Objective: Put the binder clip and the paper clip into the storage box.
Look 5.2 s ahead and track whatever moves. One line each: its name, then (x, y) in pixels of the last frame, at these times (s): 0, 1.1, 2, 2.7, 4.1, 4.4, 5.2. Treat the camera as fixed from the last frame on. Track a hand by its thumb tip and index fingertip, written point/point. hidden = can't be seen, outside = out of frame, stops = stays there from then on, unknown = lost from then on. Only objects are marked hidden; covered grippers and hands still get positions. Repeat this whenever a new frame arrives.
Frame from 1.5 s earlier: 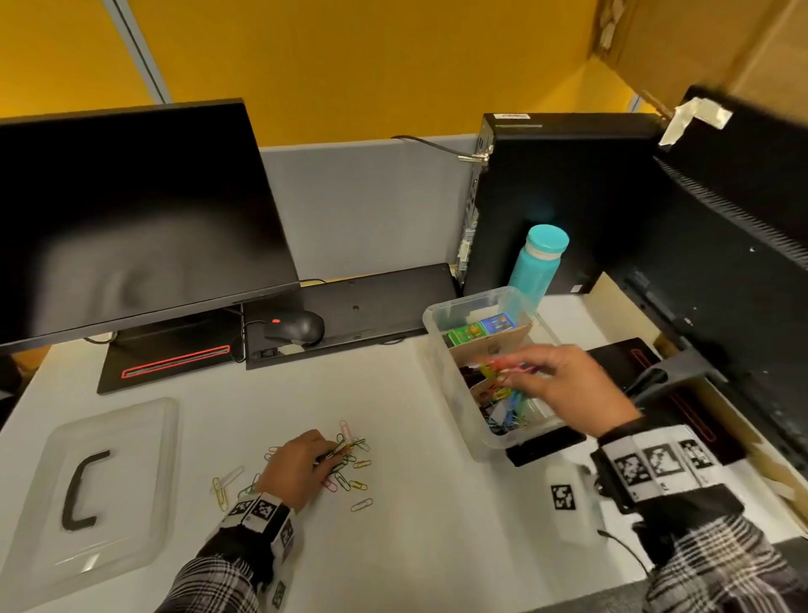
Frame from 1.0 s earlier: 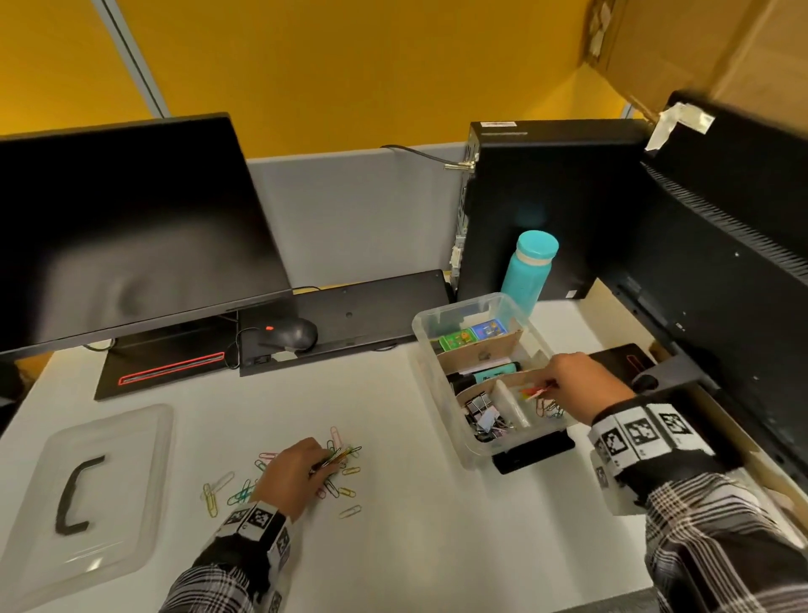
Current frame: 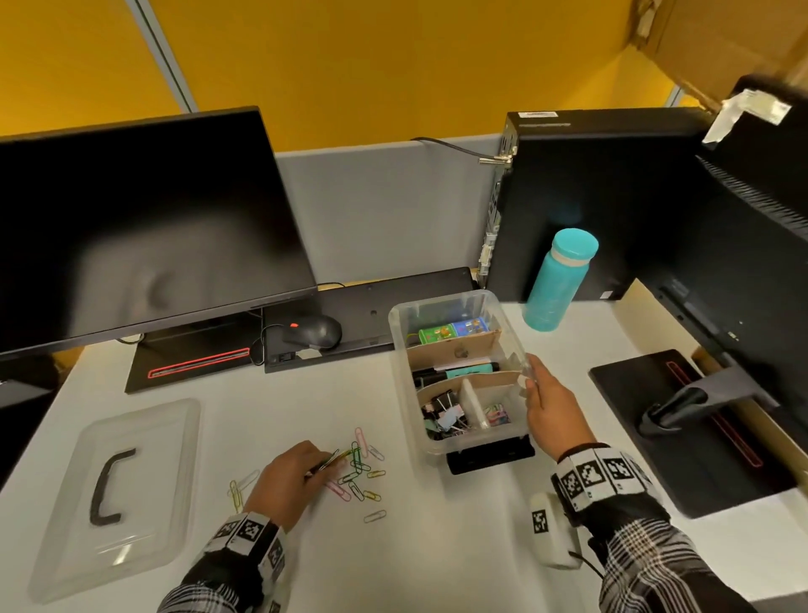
clear plastic storage box: (462, 377) (435, 358) (439, 372) stops
small bunch of green and yellow paper clips: (330, 461) (478, 411) hidden hidden hidden hidden hidden
bunch of green and pink paper clips: hidden hidden (350, 477) (337, 479) hidden (468, 413) hidden
bunch of mostly yellow paper clips: hidden hidden (293, 483) (300, 481) (288, 482) (282, 481) (481, 410)
left hand: (343, 464)/(339, 463) (484, 389)/(484, 377) (266, 500)/(260, 473) (311, 498)/(309, 448) (299, 474)/(297, 468) (290, 470)/(292, 468) (488, 398)/(491, 388)
right hand: (528, 376)/(524, 355) (503, 375)/(501, 352) (352, 520)/(367, 449) (320, 502)/(327, 458) (466, 397)/(467, 393) (483, 370)/(473, 365) (535, 392)/(529, 358)

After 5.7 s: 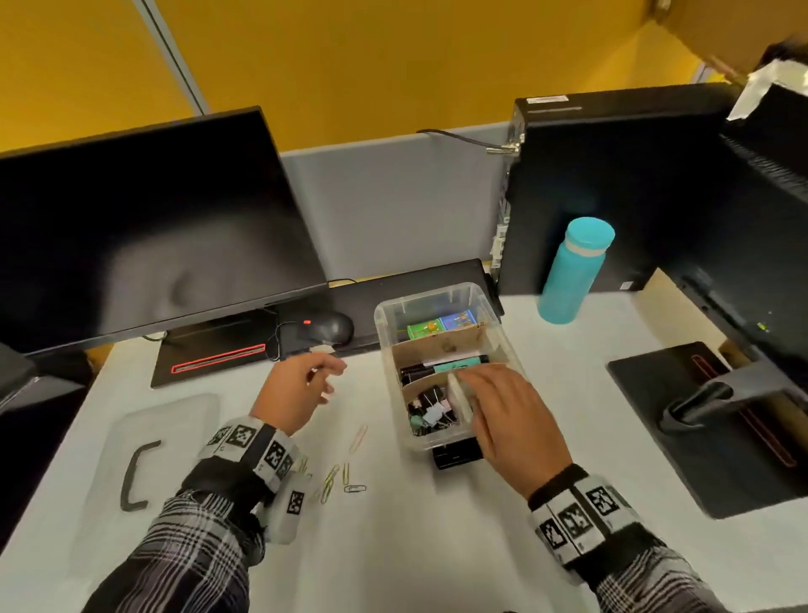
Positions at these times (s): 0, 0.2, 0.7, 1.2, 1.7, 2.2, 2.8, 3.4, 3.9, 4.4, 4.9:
few pale paper clips: (353, 485) (353, 485) (343, 484) (337, 480) (332, 482) (335, 477) (334, 467) hidden hidden hidden hidden
few dark and yellow paper clips: hidden (302, 481) (303, 477) (309, 480) (315, 481) (307, 483) (273, 471) (326, 453) (330, 454) hidden hidden
left hand: (324, 368)/(344, 368) (299, 452)/(288, 444) (333, 511)/(313, 463) (315, 475)/(318, 468) (309, 481)/(313, 475) (308, 477)/(314, 475) (274, 474)/(275, 467) (334, 455)/(324, 444) (323, 449)/(324, 445) (422, 372)/(421, 371) (491, 386)/(509, 372)
right hand: (473, 407)/(462, 373) (365, 477)/(343, 446) (357, 500)/(342, 456) (361, 480)/(354, 472) (353, 481)/(346, 470) (349, 486)/(344, 473) (345, 457)/(347, 453) (380, 383)/(382, 387) (480, 386)/(483, 385) (518, 376)/(512, 365) (524, 379)/(514, 361)

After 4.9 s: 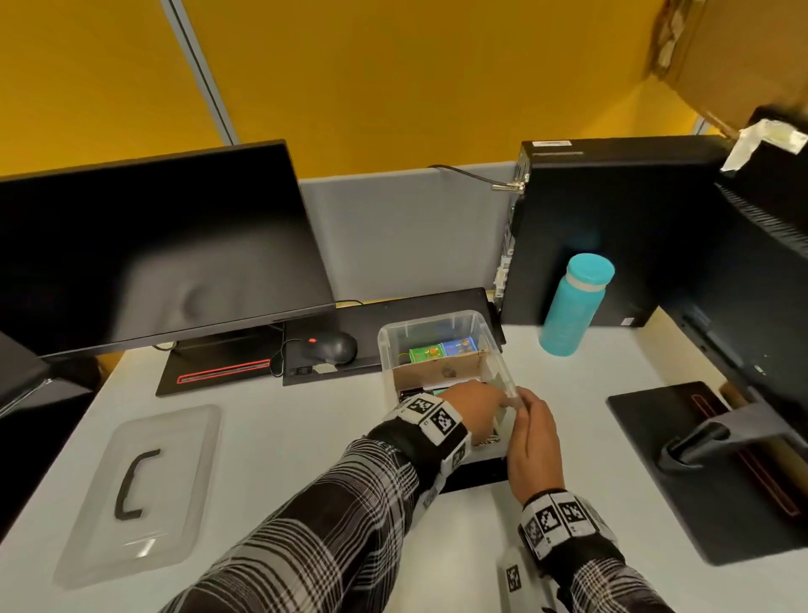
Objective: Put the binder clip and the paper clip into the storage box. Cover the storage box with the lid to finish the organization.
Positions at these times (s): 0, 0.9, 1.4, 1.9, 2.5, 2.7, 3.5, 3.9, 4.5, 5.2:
clear plastic storage box: (447, 382) (446, 399) (446, 399) (446, 399) (446, 399) (446, 399) (418, 411) (423, 397) stops
clear lid with black handle: (143, 490) (152, 488) (141, 470) (333, 377) (441, 386) (445, 385) (419, 389) (421, 376) stops
left hand: (489, 413)/(508, 400) (139, 466)/(99, 457) (118, 441)/(95, 439) (289, 355)/(288, 326) (401, 360)/(393, 342) (406, 360)/(379, 321) (343, 377)/(336, 384) (359, 379)/(328, 347) (384, 379)/(352, 363) (377, 377)/(353, 360)
right hand: (522, 409)/(513, 390) (238, 478)/(233, 452) (177, 494)/(191, 429) (396, 405)/(389, 356) (509, 404)/(499, 364) (509, 390)/(508, 360) (480, 382)/(512, 357) (454, 374)/(495, 330) (458, 370)/(492, 331) (460, 368)/(485, 325)

